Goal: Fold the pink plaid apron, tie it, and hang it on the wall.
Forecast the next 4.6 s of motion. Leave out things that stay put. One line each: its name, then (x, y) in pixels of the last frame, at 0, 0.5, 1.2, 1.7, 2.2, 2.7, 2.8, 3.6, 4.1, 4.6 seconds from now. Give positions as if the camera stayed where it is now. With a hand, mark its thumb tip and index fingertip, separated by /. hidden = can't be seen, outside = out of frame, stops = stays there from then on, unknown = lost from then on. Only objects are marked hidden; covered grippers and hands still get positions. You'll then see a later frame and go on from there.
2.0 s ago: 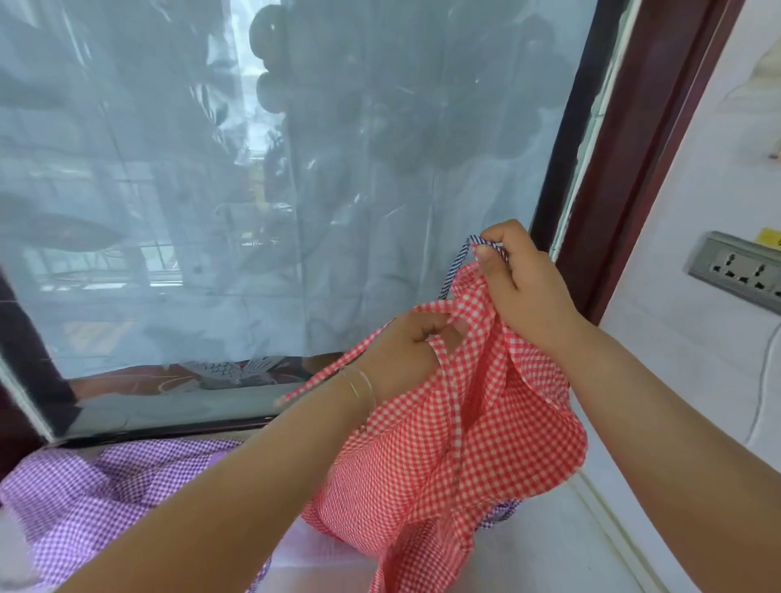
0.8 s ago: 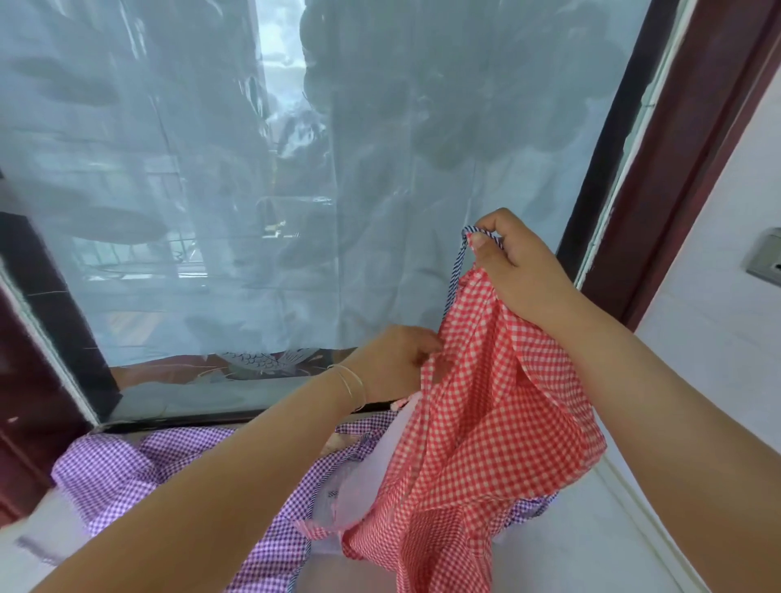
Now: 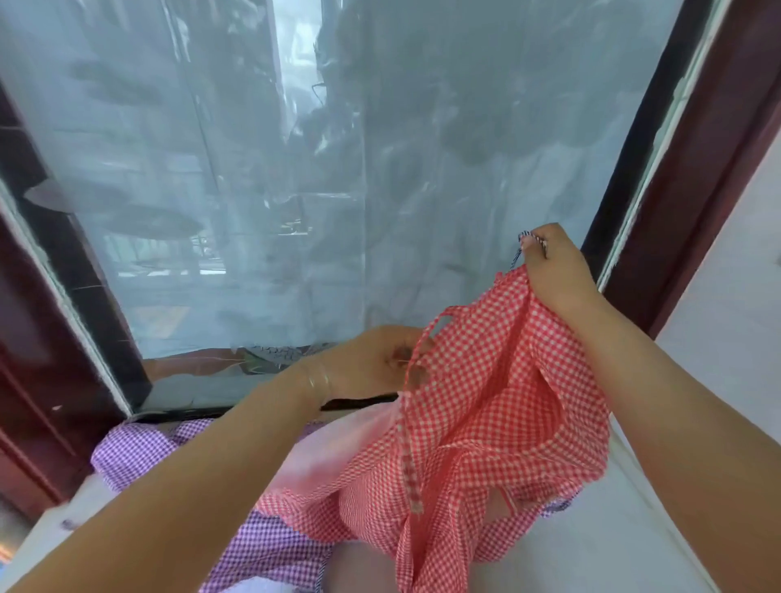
pink plaid apron: (470, 434) (472, 414) (438, 387) (446, 383) (396, 404) (380, 485) (385, 465) (391, 557) (370, 564) (358, 565)
left hand: (432, 369)/(439, 373) (444, 382)/(435, 366) (333, 313)/(326, 309) (336, 348)/(323, 356) (274, 307)/(263, 304) (223, 393)/(233, 402) (240, 344)/(246, 357) (364, 454)/(360, 467) (320, 476)/(319, 475) (297, 507)/(300, 511)
right hand: (526, 233)/(523, 240) (514, 202)/(509, 210) (547, 204)/(545, 209) (571, 179)/(576, 181) (505, 293)/(524, 286) (515, 395)/(506, 397) (542, 340)/(514, 345) (390, 452)/(389, 414) (382, 475)/(385, 468) (376, 453)/(384, 450)

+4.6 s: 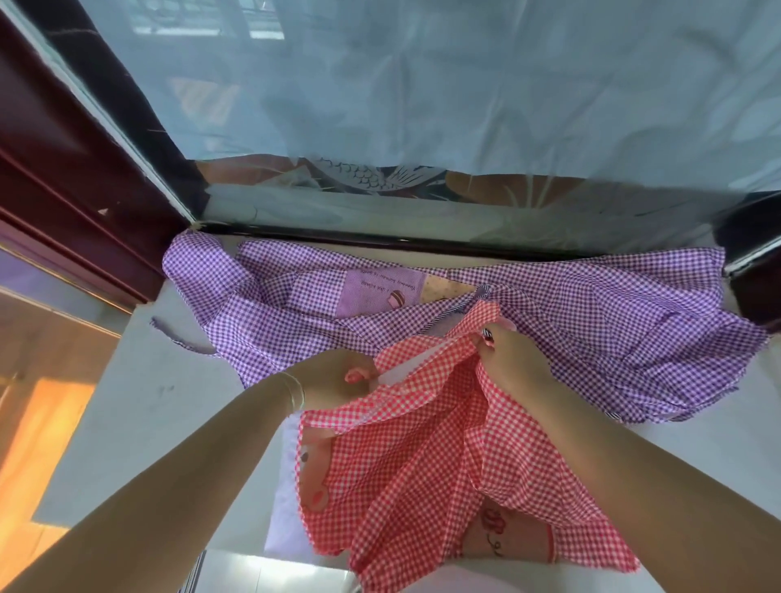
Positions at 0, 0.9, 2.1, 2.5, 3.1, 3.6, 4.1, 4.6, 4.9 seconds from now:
pink plaid apron: (439, 452) (436, 453) (474, 458) (482, 355) (528, 411) (473, 405) (459, 329) (478, 354) (487, 342)
left hand: (375, 383)/(377, 384) (385, 362)/(376, 376) (332, 333)/(303, 339) (289, 170)/(284, 142) (467, 176)/(490, 180) (400, 291)/(393, 249) (171, 286)/(175, 270) (229, 314)/(222, 308) (214, 299)/(194, 313)
right hand: (473, 333)/(480, 326) (464, 335)/(469, 329) (495, 343)/(504, 351) (555, 170)/(574, 206) (440, 216)/(456, 194) (501, 196)/(478, 203) (695, 95)/(649, 160) (677, 157)/(640, 210) (685, 155)/(665, 195)

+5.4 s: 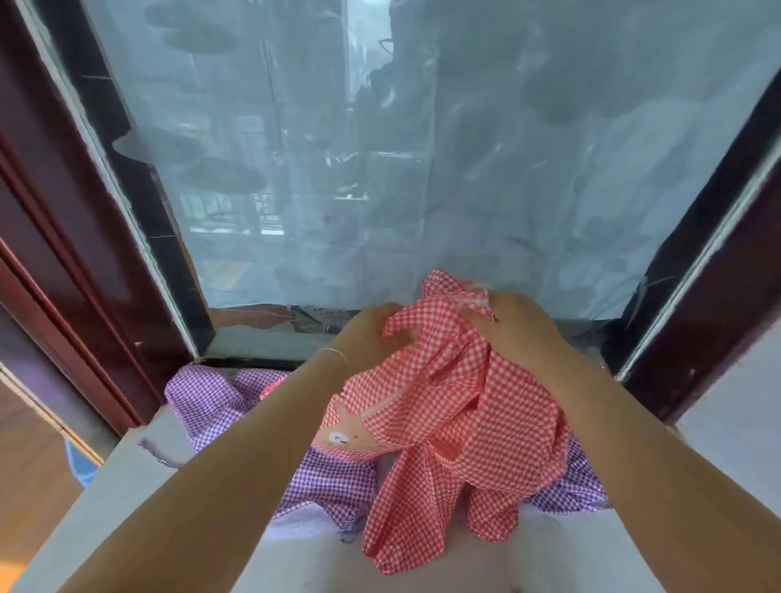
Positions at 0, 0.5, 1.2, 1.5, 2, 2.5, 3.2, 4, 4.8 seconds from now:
pink plaid apron: (445, 410) (458, 481) (379, 467) (365, 481) (369, 491) (388, 484) (429, 482) (435, 474) (450, 469)
left hand: (419, 335)/(411, 321) (335, 389)/(334, 404) (238, 404)/(219, 416) (232, 474)/(195, 489) (368, 495)/(368, 462) (436, 506)/(400, 474) (432, 527)/(419, 514) (454, 429)/(450, 397) (478, 431)/(483, 406)
right hand: (451, 305)/(458, 298) (536, 388)/(565, 380) (472, 355)/(496, 352) (453, 389)/(482, 368) (506, 443)/(541, 454) (562, 490)/(555, 493) (617, 491)/(614, 499) (694, 583)/outside (646, 446)/(670, 447)

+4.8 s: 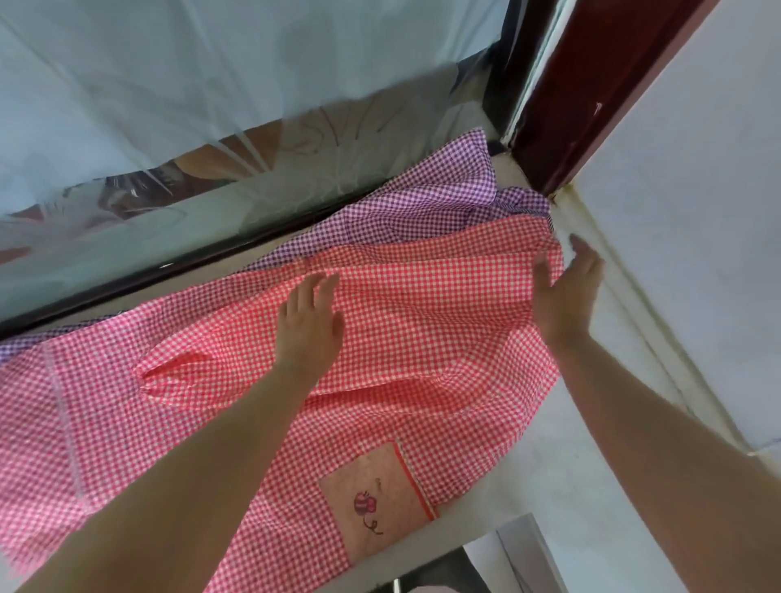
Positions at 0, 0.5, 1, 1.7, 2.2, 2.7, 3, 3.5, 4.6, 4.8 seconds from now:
pink plaid apron: (305, 391) (293, 410) (285, 408) (298, 379) (304, 358) (306, 361) (319, 342) (319, 343) (318, 358) (326, 360)
left hand: (334, 313)/(330, 277) (384, 561)/(378, 504) (331, 483)/(343, 475) (202, 335)/(210, 330) (246, 306)/(249, 287) (375, 349)/(363, 300) (382, 344)/(362, 288) (384, 358)/(364, 292) (320, 392)/(308, 374) (293, 408)/(284, 375)
right hand: (542, 253)/(569, 240) (430, 477)/(428, 434) (429, 461)/(429, 440) (445, 283)/(445, 271) (437, 264)/(437, 261) (518, 281)/(521, 278) (553, 228)/(565, 239) (551, 240)/(540, 235) (526, 300)/(556, 281) (354, 338)/(350, 322)

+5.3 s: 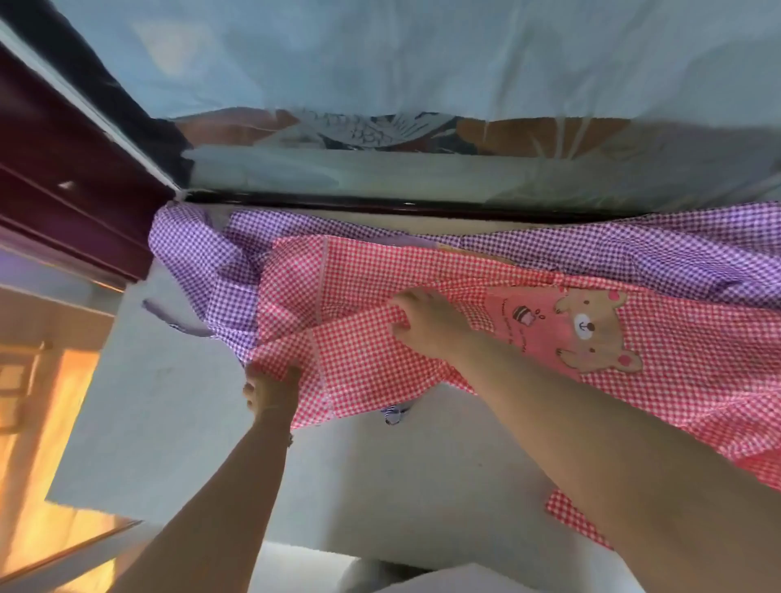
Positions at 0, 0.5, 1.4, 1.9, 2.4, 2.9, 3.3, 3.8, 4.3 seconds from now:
pink plaid apron: (525, 342) (485, 330) (447, 327) (453, 328) (446, 350) (433, 387) (438, 377) (449, 385) (469, 388)
left hand: (298, 360)/(256, 365) (254, 335)/(260, 334) (237, 305)/(233, 315) (236, 285)/(227, 277) (241, 341)/(238, 329) (227, 361)/(232, 353) (206, 332)/(199, 341) (418, 408)/(418, 360) (564, 516)/(574, 499)
right hand: (389, 323)/(389, 299) (326, 331)/(340, 342) (391, 265)/(408, 261) (409, 251)/(421, 250) (391, 294)/(405, 305) (383, 322)/(400, 327) (393, 310)/(392, 299) (472, 405)/(489, 367) (725, 516)/(761, 534)

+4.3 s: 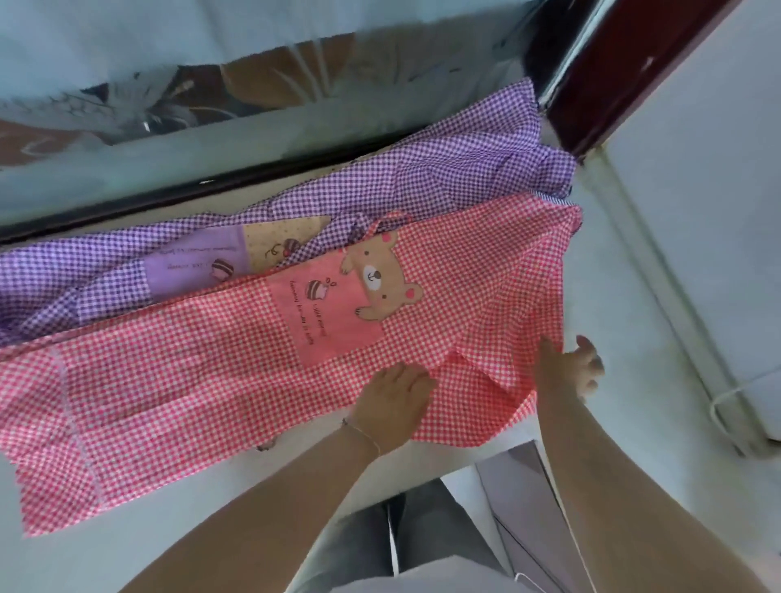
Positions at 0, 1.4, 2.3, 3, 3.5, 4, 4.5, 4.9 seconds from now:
pink plaid apron: (323, 336) (372, 339) (360, 332) (357, 337) (358, 348) (271, 364) (254, 374) (250, 375)
left hand: (430, 405)/(435, 387) (440, 318)/(432, 331) (377, 342)/(346, 309) (453, 370)/(427, 311) (453, 360)/(428, 310) (240, 367)/(271, 356) (225, 375)/(196, 372) (223, 395)/(229, 395)
right hand: (545, 343)/(572, 345) (523, 281)/(525, 281) (504, 262)/(524, 270) (583, 215)/(603, 217) (535, 281)/(538, 266) (340, 361)/(321, 315) (311, 367)/(321, 362) (277, 360)/(270, 367)

